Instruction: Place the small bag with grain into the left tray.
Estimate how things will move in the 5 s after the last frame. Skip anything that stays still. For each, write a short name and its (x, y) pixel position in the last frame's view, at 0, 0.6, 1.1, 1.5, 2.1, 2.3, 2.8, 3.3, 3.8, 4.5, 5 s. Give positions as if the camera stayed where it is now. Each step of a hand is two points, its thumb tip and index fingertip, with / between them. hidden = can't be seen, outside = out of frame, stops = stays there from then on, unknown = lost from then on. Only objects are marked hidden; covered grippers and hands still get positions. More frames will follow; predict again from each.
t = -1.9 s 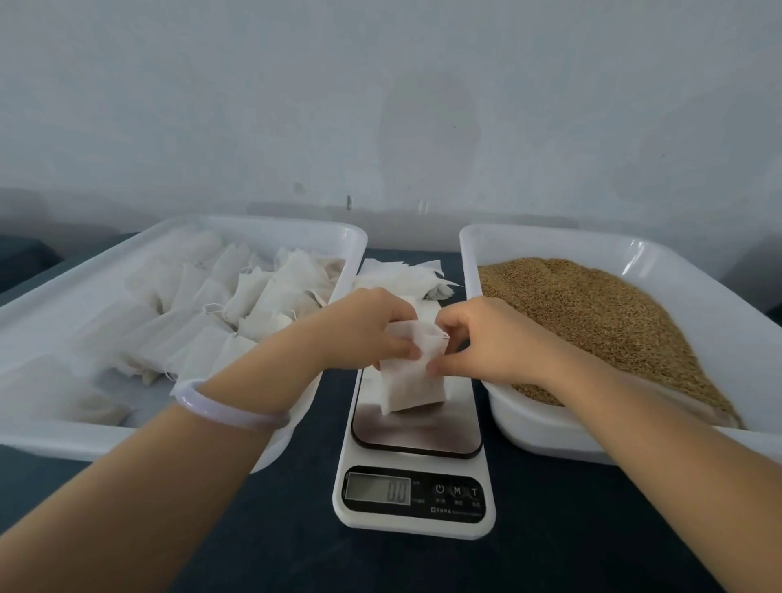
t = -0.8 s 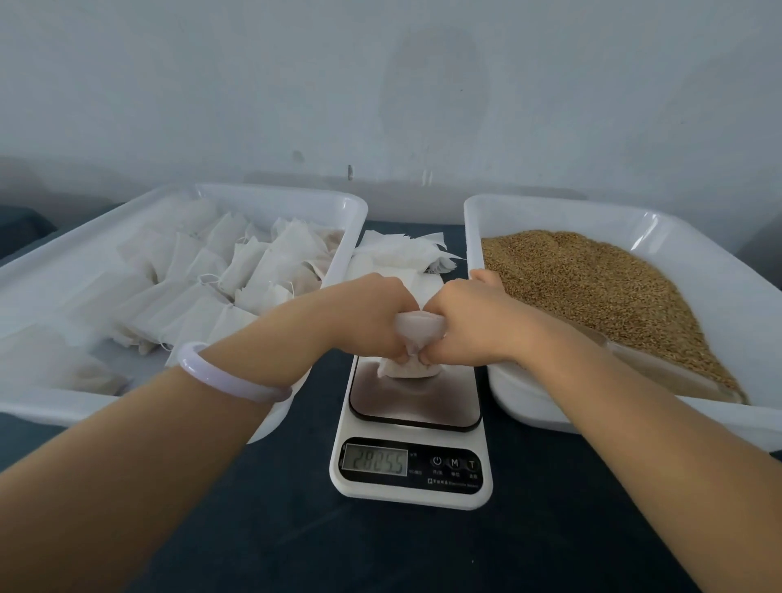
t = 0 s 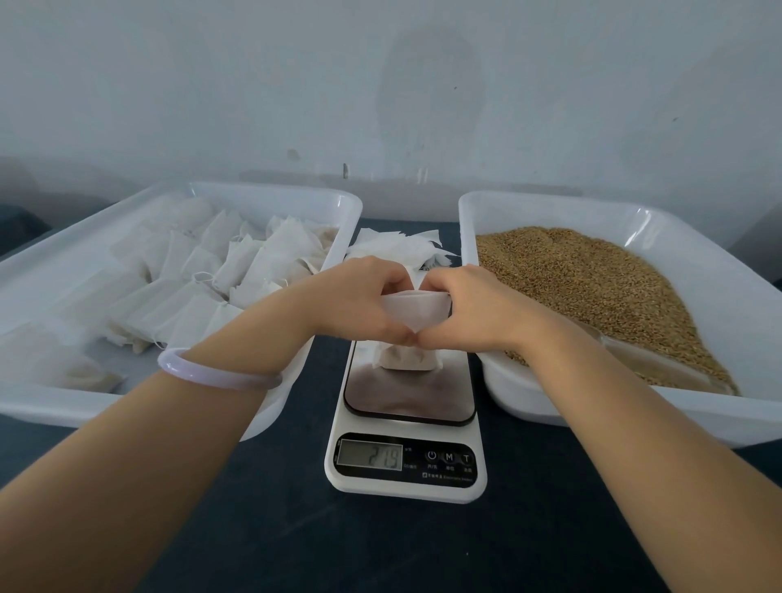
small white drawstring bag: (411, 330) (411, 330) (409, 344) (409, 346) (409, 333) (409, 333) (409, 333) (404, 326) (408, 331) (407, 326) (408, 274)
left hand: (416, 338)/(411, 306) (414, 335)/(409, 306) (413, 358)/(409, 343) (416, 356)/(410, 343) (426, 356)/(414, 308) (427, 354)/(418, 305) (426, 352)/(416, 305) (441, 302)/(419, 294) (416, 326)/(417, 302) (417, 298)/(400, 304) (413, 309)/(410, 293)
right hand: (409, 339)/(416, 310) (414, 334)/(419, 311) (408, 354)/(428, 345) (404, 350)/(422, 340) (410, 333)/(409, 311) (409, 330)/(408, 307) (410, 329)/(408, 309) (424, 280)/(416, 280) (419, 312)/(418, 298) (416, 295)/(415, 282) (428, 244)/(438, 236)

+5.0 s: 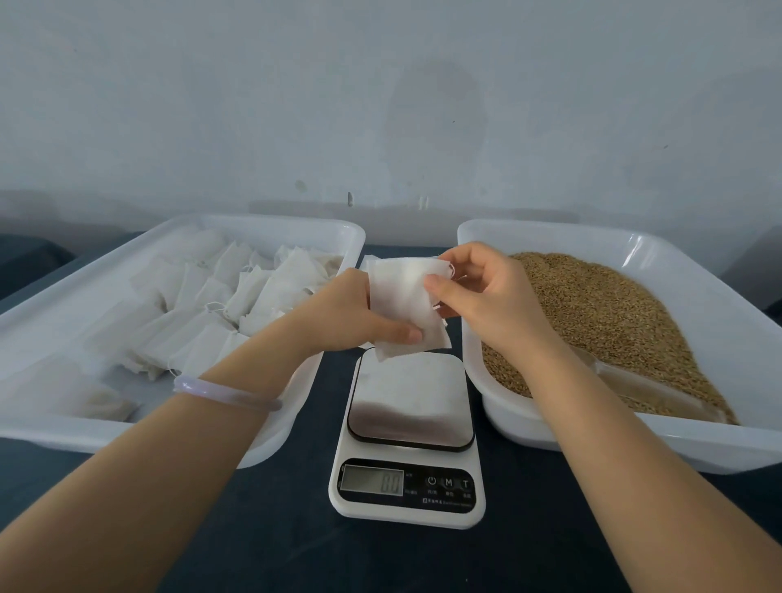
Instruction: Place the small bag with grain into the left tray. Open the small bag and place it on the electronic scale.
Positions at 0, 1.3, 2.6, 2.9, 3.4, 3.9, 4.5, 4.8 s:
small white drawstring bag: (407, 306) (252, 378) hidden hidden hidden hidden hidden hidden
small white drawstring bag: hidden hidden (379, 320) (379, 324) (385, 322) (382, 297) (417, 288) (420, 317)
left hand: (412, 338)/(410, 323) (280, 327)/(255, 304) (356, 296)/(372, 300) (358, 297)/(373, 298) (358, 295)/(370, 293) (351, 292)/(357, 264) (415, 270)/(421, 268) (432, 310)/(433, 305)
right hand: (425, 278)/(434, 271) (426, 283)/(423, 283) (378, 338)/(393, 319) (378, 339)/(393, 324) (382, 337)/(409, 323) (405, 287)/(402, 288) (463, 282)/(434, 279) (433, 284)/(435, 268)

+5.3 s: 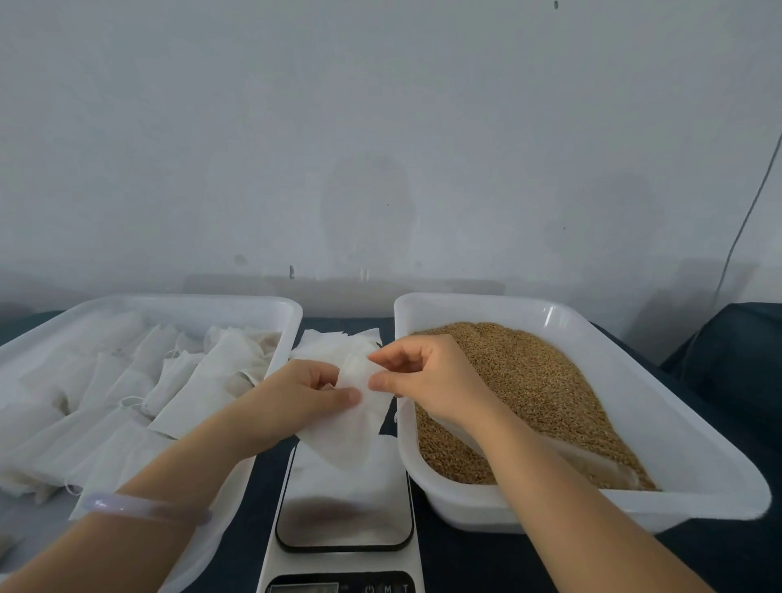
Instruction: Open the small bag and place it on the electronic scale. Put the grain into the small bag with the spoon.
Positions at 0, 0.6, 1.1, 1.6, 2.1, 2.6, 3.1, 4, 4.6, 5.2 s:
small white drawstring bag: (349, 410) (350, 405) (357, 397) (356, 407) (337, 415) (336, 405) (357, 391) (460, 392) (484, 404) (461, 388)
clear plastic scoop: (532, 443) (532, 443) (532, 443) (532, 443) (532, 443) (524, 410) (521, 415) (583, 319) (575, 309) (536, 406)
left hand: (360, 392)/(358, 405) (363, 386)/(355, 397) (369, 388)/(352, 400) (381, 406)/(362, 395) (372, 432)/(366, 429) (379, 415)/(368, 405) (409, 402)/(393, 384) (514, 398)/(482, 356) (535, 408)/(500, 370) (489, 382)/(471, 356)
right hand: (362, 383)/(364, 362) (369, 368)/(373, 368) (371, 359)/(374, 379) (371, 366)/(363, 378) (458, 379)/(450, 372) (573, 411)/(550, 394) (549, 414)/(535, 398) (635, 309)/(614, 286) (613, 276)/(583, 257) (556, 391)/(535, 371)

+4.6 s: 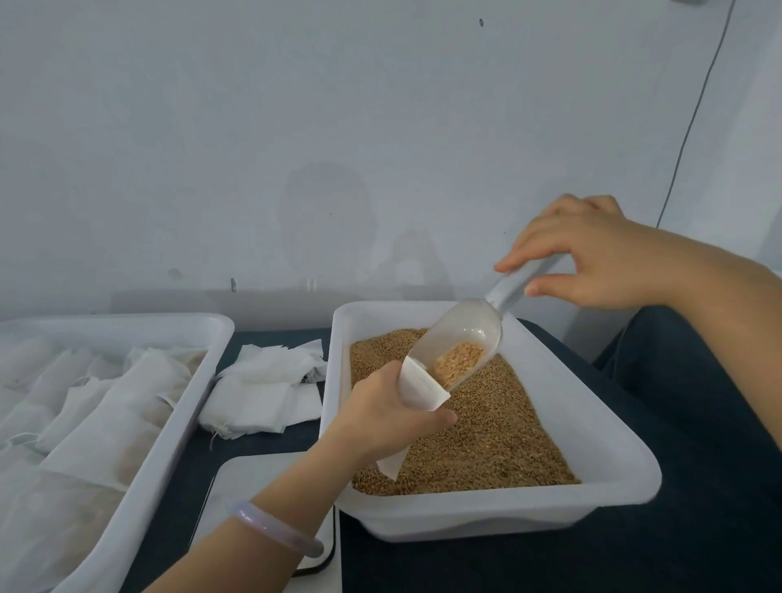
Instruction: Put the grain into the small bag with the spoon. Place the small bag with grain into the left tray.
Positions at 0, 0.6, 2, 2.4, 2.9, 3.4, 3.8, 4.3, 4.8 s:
small white drawstring bag: (408, 413) (383, 399) (388, 414) (389, 414) (336, 388) (263, 435) (261, 461) (260, 488) (263, 488)
clear plastic scoop: (484, 315) (464, 411) (486, 321) (470, 310) (462, 424) (460, 434) stops
left hand: (455, 414)/(426, 378) (409, 391)/(393, 367) (420, 401)/(400, 378) (420, 403)/(400, 375) (356, 351)/(378, 369) (285, 417)/(290, 370) (252, 474)/(236, 468) (248, 470)/(225, 470) (246, 473)/(222, 472)
right hand: (517, 282)/(488, 266) (483, 394)/(464, 375) (528, 307)/(508, 288) (508, 289)/(489, 269) (492, 426)/(481, 413) (249, 455)/(262, 444) (248, 461)/(292, 465) (255, 466)/(285, 474) (252, 469)/(287, 475)

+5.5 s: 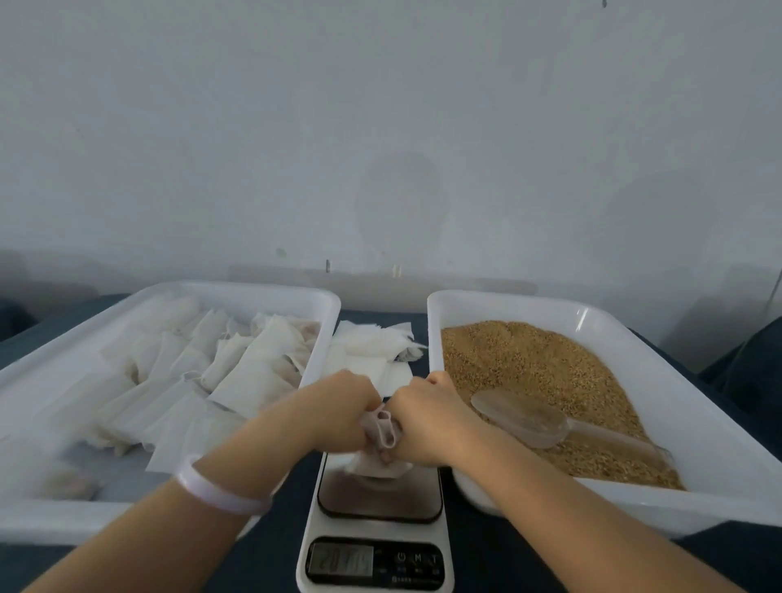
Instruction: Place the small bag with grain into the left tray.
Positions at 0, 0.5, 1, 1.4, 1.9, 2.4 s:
small white drawstring bag: (380, 445) (375, 438) (374, 440) (375, 441) (360, 390) (247, 396)
left hand: (372, 427)/(359, 429) (374, 434)/(378, 404) (375, 432)/(380, 401) (376, 435)/(379, 402) (359, 399)/(339, 386) (238, 391)/(235, 387)
right hand: (370, 438)/(399, 436) (370, 471)/(387, 428) (370, 469)/(384, 433) (373, 465)/(393, 438) (355, 382)/(387, 382) (328, 374)/(321, 363)

